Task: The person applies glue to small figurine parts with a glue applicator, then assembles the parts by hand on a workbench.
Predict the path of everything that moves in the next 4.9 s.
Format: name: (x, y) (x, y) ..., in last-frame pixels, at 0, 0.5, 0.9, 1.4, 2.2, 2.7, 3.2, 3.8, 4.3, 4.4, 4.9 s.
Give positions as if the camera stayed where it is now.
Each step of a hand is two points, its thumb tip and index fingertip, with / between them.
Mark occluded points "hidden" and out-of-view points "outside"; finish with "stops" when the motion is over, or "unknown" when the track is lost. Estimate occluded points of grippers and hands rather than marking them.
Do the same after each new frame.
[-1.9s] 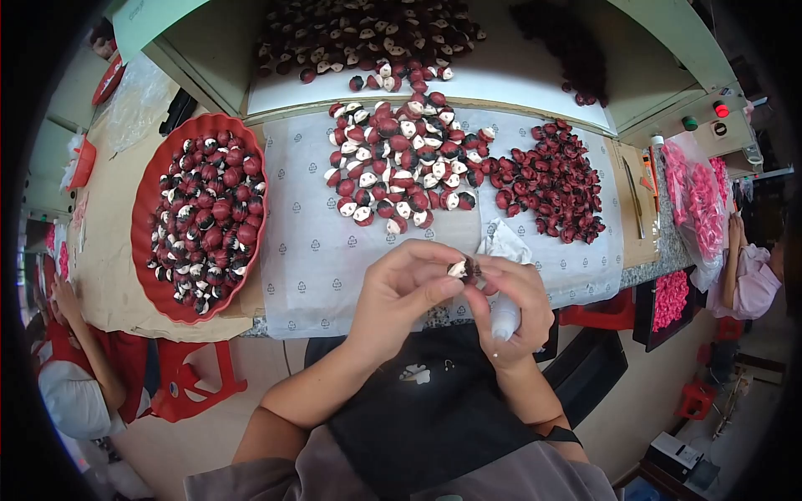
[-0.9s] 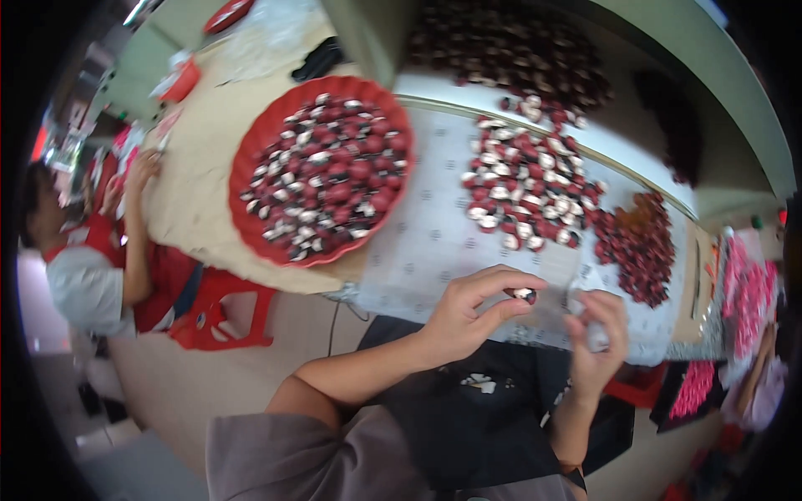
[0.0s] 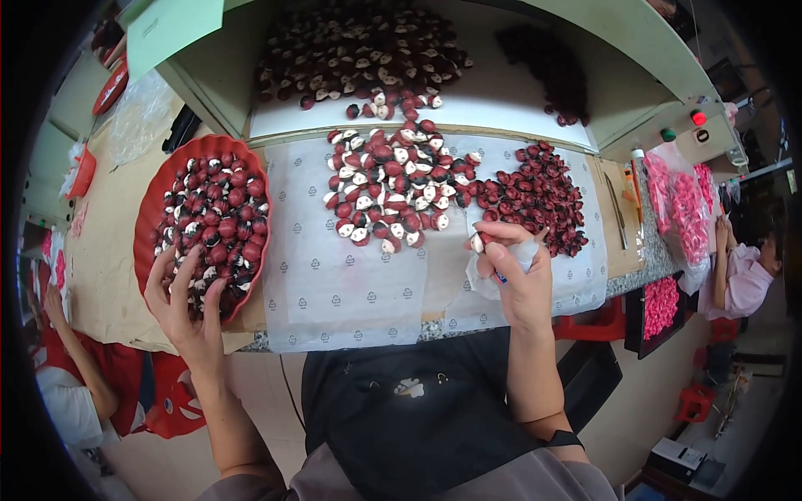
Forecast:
translucent glue bottle: (516, 259) (512, 293) (559, 304) (563, 349) (527, 365) (523, 368) (525, 365) (528, 356) (571, 287) (555, 276) (512, 311)
red and white figurine head: (480, 242) (480, 290) (463, 270) (468, 286) (475, 297) (474, 295) (469, 289) (468, 287) (427, 260) (427, 259) (480, 240)
left hand: (216, 280)/(198, 255) (470, 301)/(484, 271) (451, 283)/(465, 251) (443, 290)/(468, 269) (453, 298)/(477, 278) (451, 297)/(475, 278) (446, 292)/(472, 274) (444, 293)/(466, 274) (401, 264)/(423, 240) (399, 264)/(421, 240) (452, 243)/(473, 225)
right hand: (486, 250)/(481, 227) (487, 297)/(487, 273) (550, 319)/(563, 279) (545, 371)/(575, 336) (487, 380)/(539, 359) (484, 384)/(536, 360) (486, 380)/(536, 357) (487, 362)/(538, 345) (555, 283)/(572, 273) (543, 266)/(563, 262) (477, 308)/(482, 289)

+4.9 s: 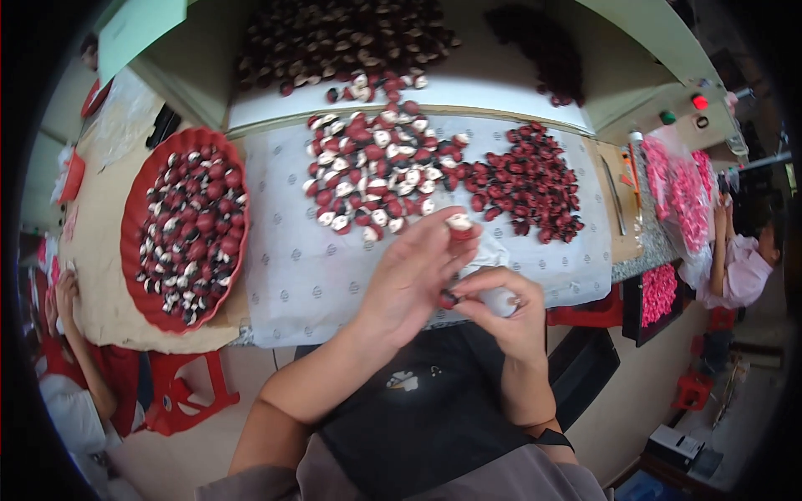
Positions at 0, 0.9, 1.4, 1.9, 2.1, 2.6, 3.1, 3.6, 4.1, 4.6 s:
translucent glue bottle: (499, 301) (504, 309) (488, 337) (517, 297) (511, 297) (493, 328) (493, 286) (427, 247) (492, 304) (550, 343)
red and white figurine head: (460, 227) (458, 265) (458, 279) (459, 283) (454, 284) (454, 288) (356, 279) hidden hidden hidden
red and white figurine head: (396, 225) (396, 225) (396, 225) (396, 225) (396, 225) (396, 225) (396, 225) (407, 225) (438, 264) (448, 277)
dark red figurine hair piece: (447, 299) (462, 271) (461, 284) (461, 289) (456, 289) (461, 288) (366, 278) hidden hidden hidden
left hand: (431, 230)/(454, 211) (440, 268)/(462, 252) (450, 290)/(458, 266) (454, 301)/(452, 272) (450, 300)/(449, 273) (448, 299)/(455, 271) (363, 293)/(358, 264) (174, 275)/(151, 248) (421, 268)/(441, 244) (426, 274)/(455, 258)
right hand: (462, 298)/(466, 278) (461, 286)/(473, 261) (459, 293)/(473, 278) (467, 296)/(475, 282) (462, 295)/(469, 283) (457, 299)/(474, 277) (452, 284)/(460, 258) (419, 246)/(419, 222) (467, 308)/(496, 276) (529, 369)/(561, 328)

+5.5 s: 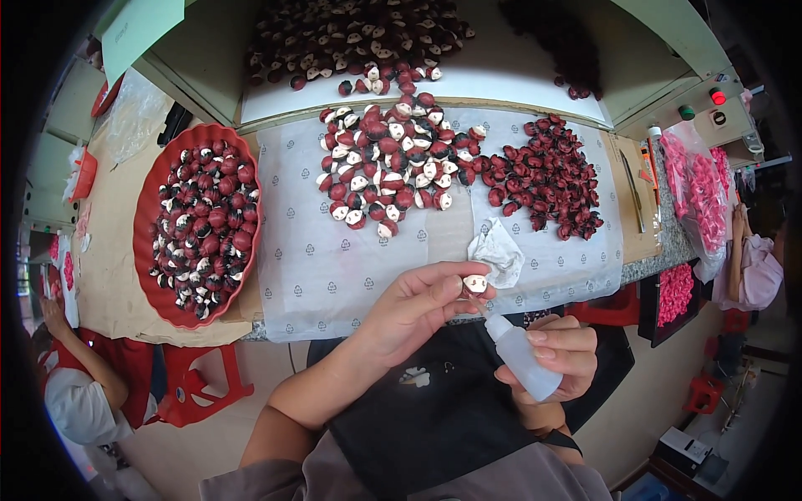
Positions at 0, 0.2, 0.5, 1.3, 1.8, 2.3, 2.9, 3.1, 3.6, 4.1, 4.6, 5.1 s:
translucent glue bottle: (525, 359) (525, 359) (529, 360) (531, 352) (565, 254) (553, 245) (470, 320) (475, 316) (481, 324) (523, 294) (507, 324) (515, 314)
red and white figurine head: (474, 286) (474, 284) (471, 280) (467, 281) (384, 233) (413, 231) (429, 222) (433, 217) (436, 224) (466, 262) (466, 269) (467, 274)
dark red figurine hair piece: hidden hidden hidden hidden hidden (541, 227) (425, 299) (426, 298) (429, 310) (469, 267) (468, 274) (469, 277)
left hand: (451, 280)/(484, 268) (453, 280)/(482, 268) (449, 274)/(479, 266) (446, 276)/(476, 266) (359, 239)/(391, 218) (383, 235)/(412, 233) (405, 228)/(433, 226) (407, 225)/(432, 220) (415, 235)/(437, 215) (444, 259)/(470, 249) (455, 282)/(462, 259) (447, 265)/(474, 258)
right hand: (485, 376)/(540, 353) (487, 378)/(540, 354) (491, 379)/(543, 352) (493, 368)/(547, 345) (543, 239)/(560, 226) (544, 236)/(549, 218) (433, 305)/(440, 295) (435, 307)/(441, 297) (441, 314)/(446, 303) (473, 279)/(479, 261) (468, 281)/(482, 266) (472, 286)/(488, 266)

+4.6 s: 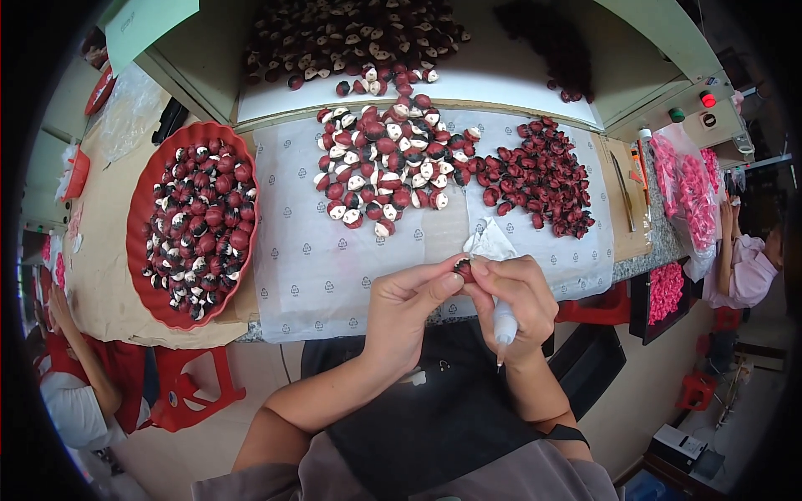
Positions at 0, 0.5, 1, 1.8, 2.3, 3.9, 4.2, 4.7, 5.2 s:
translucent glue bottle: (505, 321) (513, 311) (541, 282) (496, 285) (479, 296) (507, 281) (502, 278) (480, 312) (472, 306)
crumpled white tissue: (490, 240) (490, 240) (489, 253) (452, 273) (440, 267) (467, 247) stops
red and white figurine head: (464, 267) (465, 272) (429, 253) (435, 265) (426, 265) (447, 269) (447, 274) (436, 276) (401, 287)
dark red figurine hair piece: (466, 272) (466, 274) (430, 256) (439, 267) (428, 265) (449, 275) (449, 278) (441, 273) (410, 286)
left hand: (453, 280)/(459, 257) (445, 263)/(471, 256) (414, 255)/(434, 236) (426, 275)/(431, 247) (424, 279)/(420, 251) (434, 286)/(441, 248) (437, 291)/(446, 254) (432, 290)/(438, 252) (406, 295)/(406, 266)
right hand: (465, 278)/(481, 263) (470, 284)/(486, 263) (510, 267)/(521, 250) (458, 273)/(461, 264) (444, 273)/(449, 269) (459, 276)/(461, 261) (458, 278)/(459, 267) (440, 287)/(458, 260) (440, 291)/(446, 266)

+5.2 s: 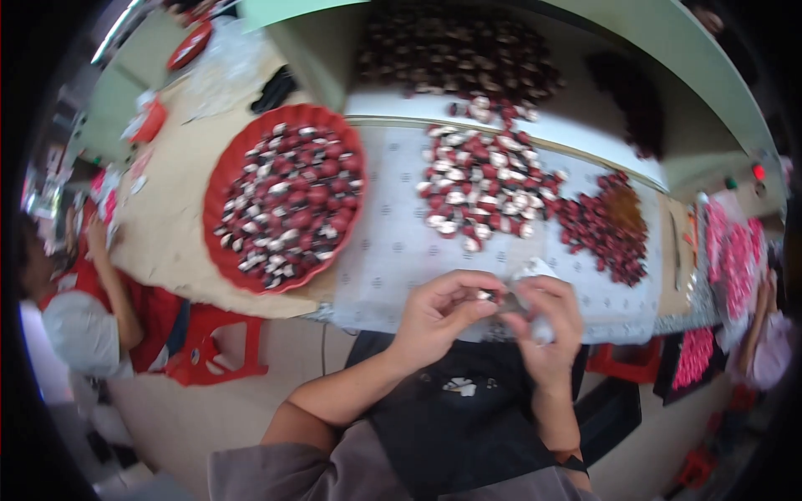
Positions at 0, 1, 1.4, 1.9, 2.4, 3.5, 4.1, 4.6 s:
translucent glue bottle: (541, 328) (471, 263) stops
red scalloped bowl: (284, 199) (297, 191) (297, 189) (190, 202) (603, 399) (546, 404) (585, 395) (676, 399)
batch of assembled figurine heads: (289, 204) (304, 195) (303, 192) (177, 183) (599, 396) (555, 383) (564, 357) hidden
left hand: (491, 305)/(496, 280) (220, 216)/(231, 206) (214, 217)/(233, 207) (124, 271)/(137, 247) (608, 372)/(607, 343) (564, 477)/(586, 448) outside outside/(653, 455)
right hand: (515, 310)/(528, 288) (459, 277)/(467, 243) (465, 282)/(496, 246) (457, 456)/(433, 290) (617, 479)/(633, 445) (552, 410)/(561, 419) (586, 416)/(601, 416) (621, 460)/(639, 442)

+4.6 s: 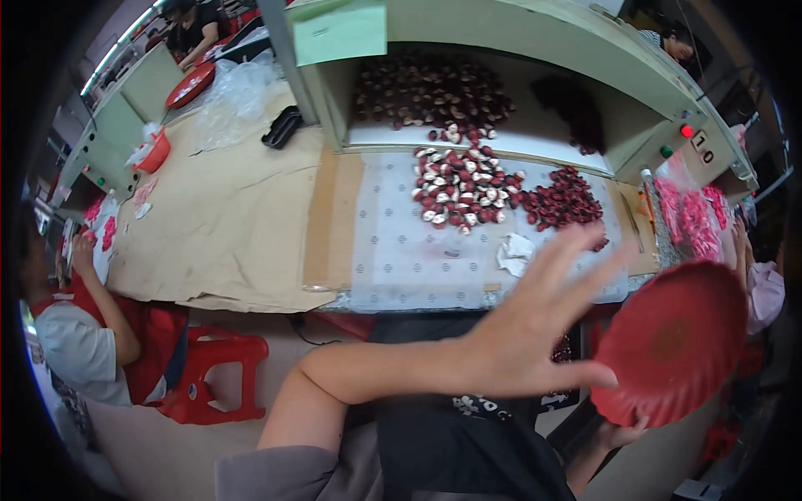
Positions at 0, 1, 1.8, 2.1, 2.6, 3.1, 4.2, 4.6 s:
translucent glue bottle: (449, 252) (536, 229) (537, 252) (531, 276) (578, 261) (579, 283) (563, 289) (565, 291)
red scalloped bowl: (670, 343) (296, 232) (332, 207) stops
crumpled white tissue: (515, 254) (515, 254) (513, 253) (512, 253) (534, 239) stops
red and white figurine head: hidden (462, 226) (498, 243) (473, 238) (495, 244) (507, 257) stops
left hand: (603, 407)/(634, 278) (240, 189)/(245, 189) (491, 239)/(501, 226) (468, 236)/(477, 219) (485, 239)/(500, 222) (495, 249)/(513, 238) stops
right hand: (638, 407)/(649, 389) (516, 230)/(526, 217) (513, 246)/(520, 231) (525, 272)/(524, 256) (568, 276)/(581, 257) (553, 300)/(590, 281) (531, 315)/(573, 281) (533, 314)/(575, 284)

